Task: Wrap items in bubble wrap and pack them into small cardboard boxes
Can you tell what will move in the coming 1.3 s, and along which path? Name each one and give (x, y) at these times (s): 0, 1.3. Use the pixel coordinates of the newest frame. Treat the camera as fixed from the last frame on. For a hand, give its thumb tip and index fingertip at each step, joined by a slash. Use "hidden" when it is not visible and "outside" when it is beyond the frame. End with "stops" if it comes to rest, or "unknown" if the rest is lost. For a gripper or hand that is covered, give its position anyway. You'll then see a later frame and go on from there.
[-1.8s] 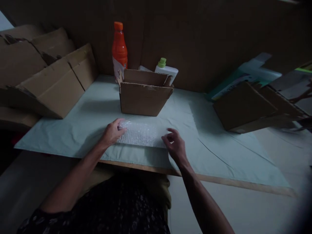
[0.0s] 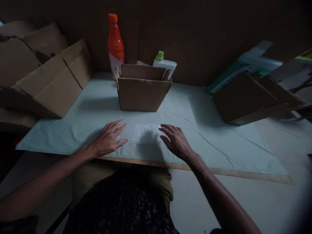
bubble wrap sheet: (141, 133) (146, 98)
left hand: (126, 141)/(129, 128) (116, 109)/(123, 105)
right hand: (159, 137)/(154, 131) (173, 110)/(167, 108)

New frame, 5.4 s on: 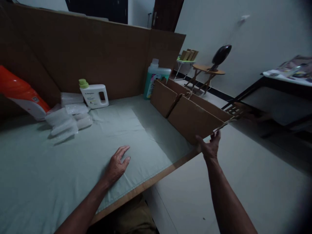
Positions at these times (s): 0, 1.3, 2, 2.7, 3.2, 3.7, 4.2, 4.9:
small cardboard box with red snack packet: hidden hidden outside (10, 184) outside (0, 187) (6, 183) (71, 133)
bubble wrap sheet: (64, 130) (64, 130) (64, 130) (61, 100) (117, 129) (122, 126) stops
bubble wrap sheet: (59, 117) (59, 117) (59, 117) (59, 117) (59, 117) (72, 109) (138, 119) (146, 124)

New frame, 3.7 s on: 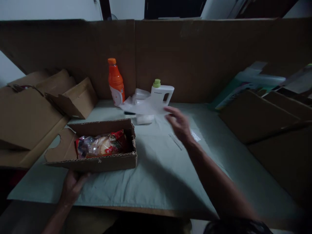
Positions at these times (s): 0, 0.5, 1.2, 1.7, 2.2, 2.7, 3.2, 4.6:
small cardboard box with red snack packet: (97, 148) (99, 147) (140, 127) (139, 124) (142, 125) (143, 128) (143, 126) (143, 119)
bubble wrap sheet: (144, 107) (208, 137) (212, 144) stops
left hand: (90, 171)/(84, 160) (91, 171)/(85, 161) (129, 145)/(124, 135) (124, 147)/(116, 134) (124, 143)/(121, 138) (122, 142)/(123, 139) (123, 144)/(121, 140) (129, 147)/(119, 132)
right hand: (164, 118)/(162, 111) (204, 152)/(204, 142) (160, 143)/(162, 131) (168, 146)/(168, 135) (161, 144)/(162, 139) (165, 146)/(163, 145) (164, 145)/(162, 141) (167, 146)/(167, 134)

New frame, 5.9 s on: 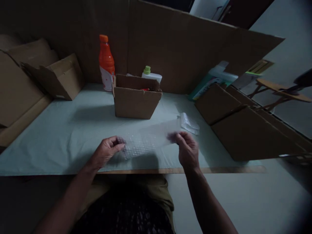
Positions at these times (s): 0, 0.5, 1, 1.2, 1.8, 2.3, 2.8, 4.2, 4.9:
bubble wrap sheet: (149, 138) (137, 139) (135, 138) (136, 138) (135, 130) stops
bubble wrap sheet: (189, 124) (189, 124) (189, 124) (189, 124) (189, 124) (189, 124) (185, 121) (159, 153) (130, 152)
left hand: (126, 145)/(125, 145) (116, 136)/(118, 128) (125, 147)/(129, 139) (124, 145)/(127, 138) (117, 128)/(115, 120) (121, 116)/(118, 109) (117, 116)/(118, 113) (146, 156)/(144, 142) (107, 132)/(105, 129)
right hand: (176, 133)/(173, 135) (161, 140)/(159, 137) (142, 145)/(142, 135) (157, 140)/(156, 135) (154, 131)/(154, 127) (150, 119)/(150, 112) (190, 127)/(185, 121) (154, 141)/(154, 142) (154, 129)/(156, 129)

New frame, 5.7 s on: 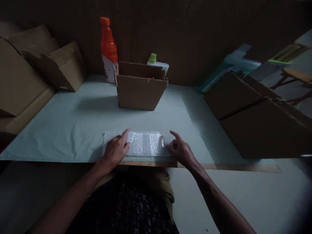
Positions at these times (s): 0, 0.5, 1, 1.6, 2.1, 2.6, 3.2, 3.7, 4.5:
bubble wrap sheet: (144, 144) (139, 144) (147, 153) (143, 151) (142, 146) (142, 147) (140, 143) (141, 139) (139, 134)
bubble wrap sheet: (132, 145) (130, 146) (142, 146) (139, 140) (138, 136) (141, 136) (141, 134) (139, 131) (138, 130)
left hand: (127, 143)/(129, 131) (118, 138)/(116, 134) (128, 123)/(130, 124) (131, 172)/(140, 157) (138, 155)/(139, 156) (141, 151)/(139, 140) (142, 155)/(138, 139) (136, 148)/(138, 139) (134, 137)/(133, 130)
right hand: (169, 145)/(170, 132) (152, 141)/(152, 132) (154, 149)/(153, 140) (151, 153)/(150, 145) (170, 152)/(162, 148) (158, 170)/(155, 162) (157, 164)/(148, 164) (152, 150)/(147, 142) (143, 144)/(138, 139)

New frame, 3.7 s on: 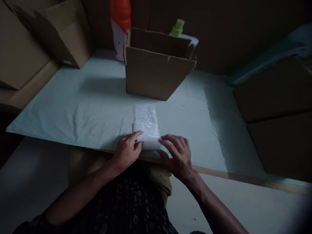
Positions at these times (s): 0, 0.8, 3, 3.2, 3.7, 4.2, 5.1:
small cardboard box with red snack packet: (157, 67) (157, 67) (160, 69) (160, 68) (158, 69) (185, 106) hidden
bubble wrap sheet: (147, 131) (145, 125) hidden (172, 78) (188, 95) (209, 119) hidden
bubble wrap sheet: (146, 124) (144, 121) hidden (171, 69) (191, 87) (221, 114) hidden
left hand: (139, 140)/(144, 132) (139, 128)/(139, 120) (131, 76)/(141, 71) (131, 77)/(141, 71) (135, 78)/(128, 58) (160, 112)/(157, 97) (175, 120)/(178, 107)
right hand: (158, 146)/(153, 137) (148, 137)/(144, 131) unknown

